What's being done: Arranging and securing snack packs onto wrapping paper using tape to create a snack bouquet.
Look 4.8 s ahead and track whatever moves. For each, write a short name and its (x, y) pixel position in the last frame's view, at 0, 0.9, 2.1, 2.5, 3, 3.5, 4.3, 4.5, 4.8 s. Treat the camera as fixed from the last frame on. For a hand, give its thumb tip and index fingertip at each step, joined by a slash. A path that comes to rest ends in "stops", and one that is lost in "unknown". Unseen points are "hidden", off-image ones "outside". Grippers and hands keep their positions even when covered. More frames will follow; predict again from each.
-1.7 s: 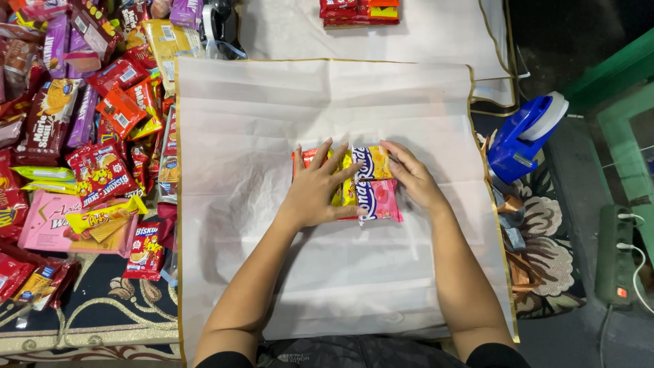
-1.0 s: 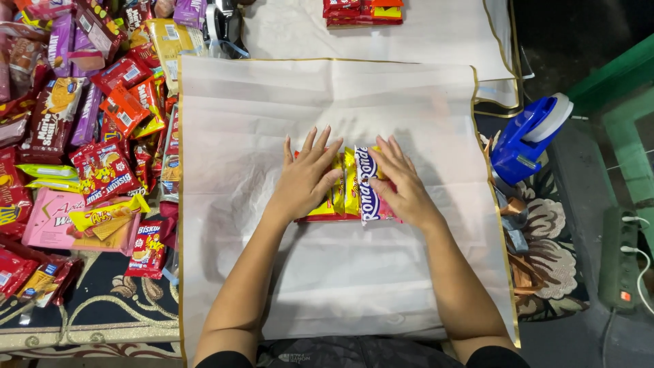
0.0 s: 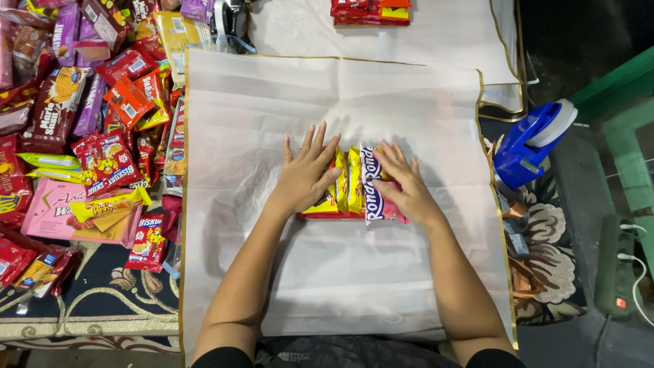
white wrapping paper with gold trim: (342, 197) (342, 197) (338, 202) (337, 198) (338, 190) (338, 181) stops
left hand: (342, 169)/(339, 137) (252, 126)/(229, 103) (343, 356)/(360, 284) (313, 333)/(314, 301) (296, 270)/(303, 274) (345, 267)/(346, 240) (369, 293)/(367, 250) (368, 294)/(368, 251) (358, 298)/(349, 247)
right hand: (372, 182)/(372, 150) (437, 144)/(438, 136) (400, 329)/(365, 277) (406, 290)/(400, 287) (419, 332)/(401, 270) (419, 239)/(423, 240) (414, 228)/(424, 226) (378, 263)/(373, 254) (384, 265)/(402, 232)

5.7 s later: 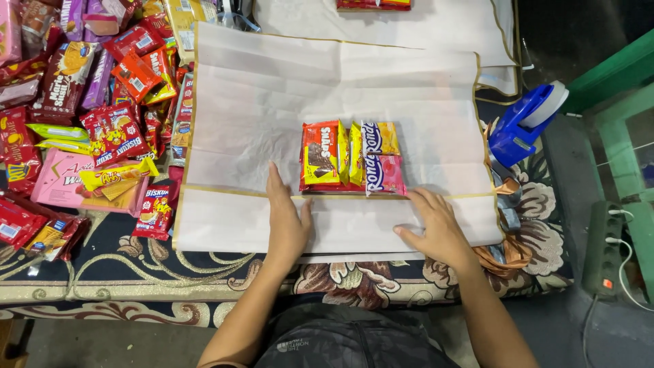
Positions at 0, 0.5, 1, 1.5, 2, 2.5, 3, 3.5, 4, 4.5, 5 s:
left hand: (308, 202)/(270, 163) (309, 203)/(278, 163) (308, 203)/(278, 165) (308, 203)/(279, 165) (312, 205)/(283, 166) (315, 206)/(284, 166) (318, 210)/(289, 169) (319, 209)/(292, 170) (313, 210)/(291, 173) (354, 175)/(347, 143) (354, 167)/(348, 141)
right hand: (397, 231)/(407, 195) (398, 212)/(405, 178) (394, 213)/(408, 178) (394, 214)/(408, 178) (394, 218)/(407, 180) (393, 221)/(404, 178) (394, 223)/(407, 182) (393, 223)/(407, 185) (392, 220)/(409, 182) (403, 173)/(411, 148) (363, 162)/(365, 142)

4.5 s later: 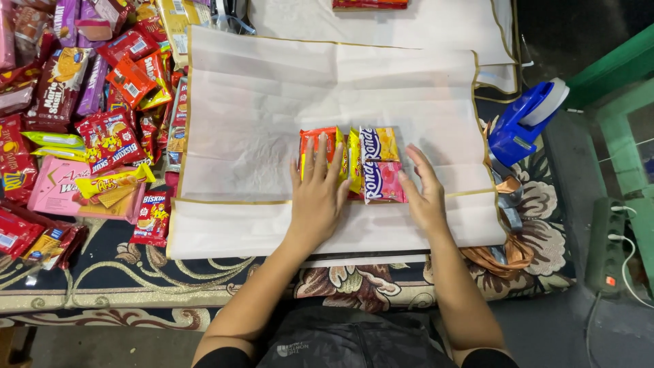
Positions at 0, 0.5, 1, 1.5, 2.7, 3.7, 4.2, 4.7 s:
left hand: (350, 178)/(342, 145) (351, 169)/(344, 143) (349, 170)/(343, 141) (342, 257)/(344, 230) (283, 268)/(251, 230) (293, 253)/(307, 234) (263, 240)/(264, 240) (223, 239)/(223, 236)
right hand: (400, 175)/(407, 149) (359, 164)/(361, 143) (359, 167)/(360, 142) (413, 216)/(413, 216) (375, 262)/(361, 222) (404, 248)/(389, 236) (409, 226)/(411, 226) (411, 221)/(412, 228)

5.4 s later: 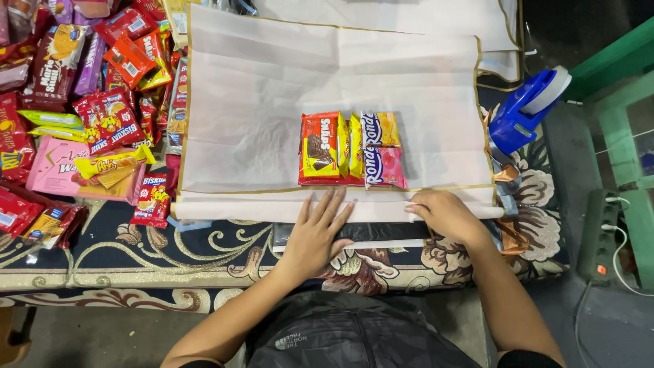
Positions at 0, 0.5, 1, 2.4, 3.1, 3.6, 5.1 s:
left hand: (356, 240)/(354, 203) (332, 235)/(333, 207) (304, 204)/(286, 203) (298, 226)/(306, 220) (300, 222)/(298, 218) (297, 193)/(294, 194) (303, 190)/(304, 191)
right hand: (409, 204)/(408, 209) (407, 205)/(412, 205) (409, 203)/(413, 210) (410, 213)/(410, 215) (413, 224)/(411, 214) (415, 196)/(413, 192) (397, 197)/(402, 193)

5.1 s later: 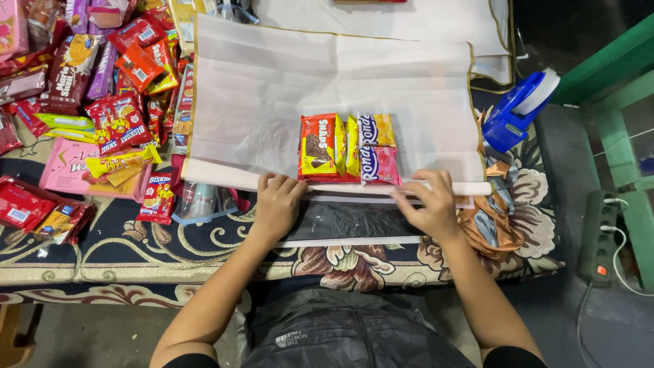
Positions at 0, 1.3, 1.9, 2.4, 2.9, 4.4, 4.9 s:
left hand: (303, 186)/(304, 187) (368, 187)/(375, 180) (371, 180)/(375, 179) (371, 181)/(374, 177) (375, 196)/(377, 180) (372, 181)/(374, 178) (377, 176)/(381, 173)
right hand: (394, 192)/(399, 189) (374, 186)/(383, 188) (382, 182)/(389, 181) (381, 178)/(388, 175) (383, 185)/(387, 184) (389, 179)/(390, 173) (390, 176)/(390, 172)

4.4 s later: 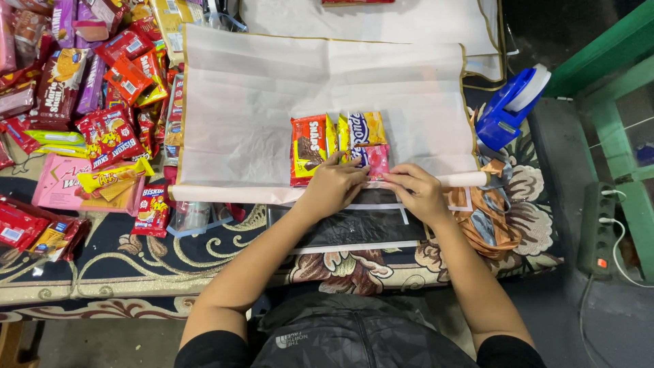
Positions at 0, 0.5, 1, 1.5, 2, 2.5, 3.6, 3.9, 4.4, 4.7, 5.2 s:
piece of clear tape: hidden hidden hidden hidden hidden (503, 133) (483, 151) (477, 153) (410, 177) (385, 182) (377, 181)
right hand: (382, 181)/(384, 176) (384, 179)/(383, 175) (521, 123)/(522, 119) (509, 115)/(511, 119) (519, 117)/(510, 120) (515, 135)/(504, 137) (492, 143)/(491, 146) (489, 146)/(486, 146) (420, 165)/(412, 165) (382, 187)/(393, 180) (380, 182)/(388, 179)

